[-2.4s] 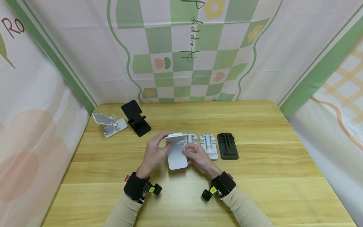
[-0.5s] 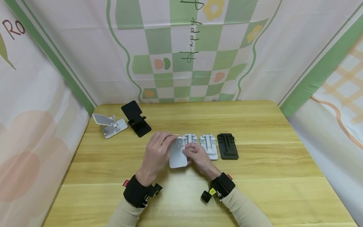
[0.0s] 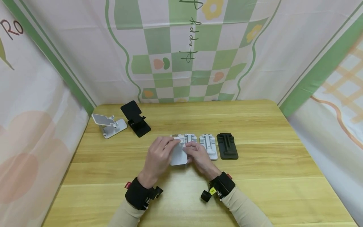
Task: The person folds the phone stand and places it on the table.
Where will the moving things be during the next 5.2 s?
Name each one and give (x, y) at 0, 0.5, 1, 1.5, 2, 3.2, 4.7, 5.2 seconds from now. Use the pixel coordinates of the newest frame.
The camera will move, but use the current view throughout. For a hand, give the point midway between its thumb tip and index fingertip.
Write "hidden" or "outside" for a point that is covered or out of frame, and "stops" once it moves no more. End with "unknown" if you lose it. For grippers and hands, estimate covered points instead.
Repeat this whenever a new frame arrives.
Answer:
white phone stand: (179, 151) (178, 146) (178, 144) (179, 143) (180, 142) (180, 142) (181, 144) (186, 141)
left hand: (181, 143) (183, 147) (184, 150) (186, 151) (184, 146) (181, 139) stops
right hand: (190, 149) (190, 146) (190, 144) (191, 143) (193, 142) (194, 140) (193, 143) (199, 138)

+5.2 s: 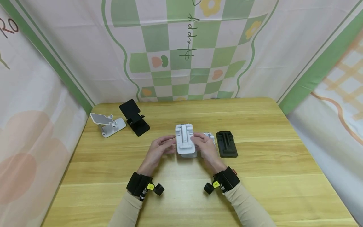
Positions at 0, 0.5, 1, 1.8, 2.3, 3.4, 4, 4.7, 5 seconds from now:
white phone stand: (185, 139) (212, 132) (238, 133) (244, 141) (245, 141) stops
left hand: (180, 139) (177, 139) (174, 139) (171, 138) (171, 138) (142, 117) (129, 106) (135, 109) (135, 107)
right hand: (198, 136) (225, 128) (252, 129) (257, 138) (258, 139) (266, 135) (254, 131) (248, 131) (248, 131)

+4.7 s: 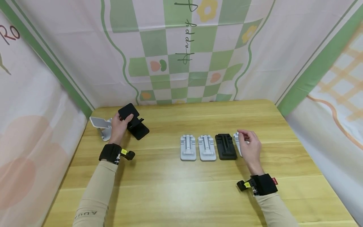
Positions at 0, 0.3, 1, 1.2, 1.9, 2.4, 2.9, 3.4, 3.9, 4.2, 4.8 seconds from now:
black phone stand: (134, 122) (135, 121) (148, 117) (154, 118) (167, 126) (176, 132) (178, 135) stops
left hand: (134, 112) (135, 110) (150, 107) (156, 107) (171, 117) (181, 122) (185, 125) (186, 126) (186, 130) stops
right hand: (246, 133) (246, 132) (231, 130) (226, 129) (207, 129) (196, 131) (191, 135) (191, 136) stops

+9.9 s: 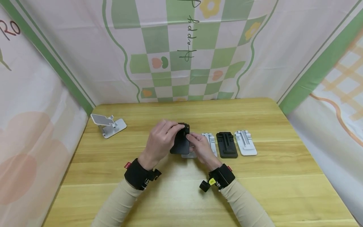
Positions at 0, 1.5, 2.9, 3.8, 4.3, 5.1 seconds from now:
left hand: (185, 127) (190, 140) (194, 145) (179, 128) (182, 131) (182, 132)

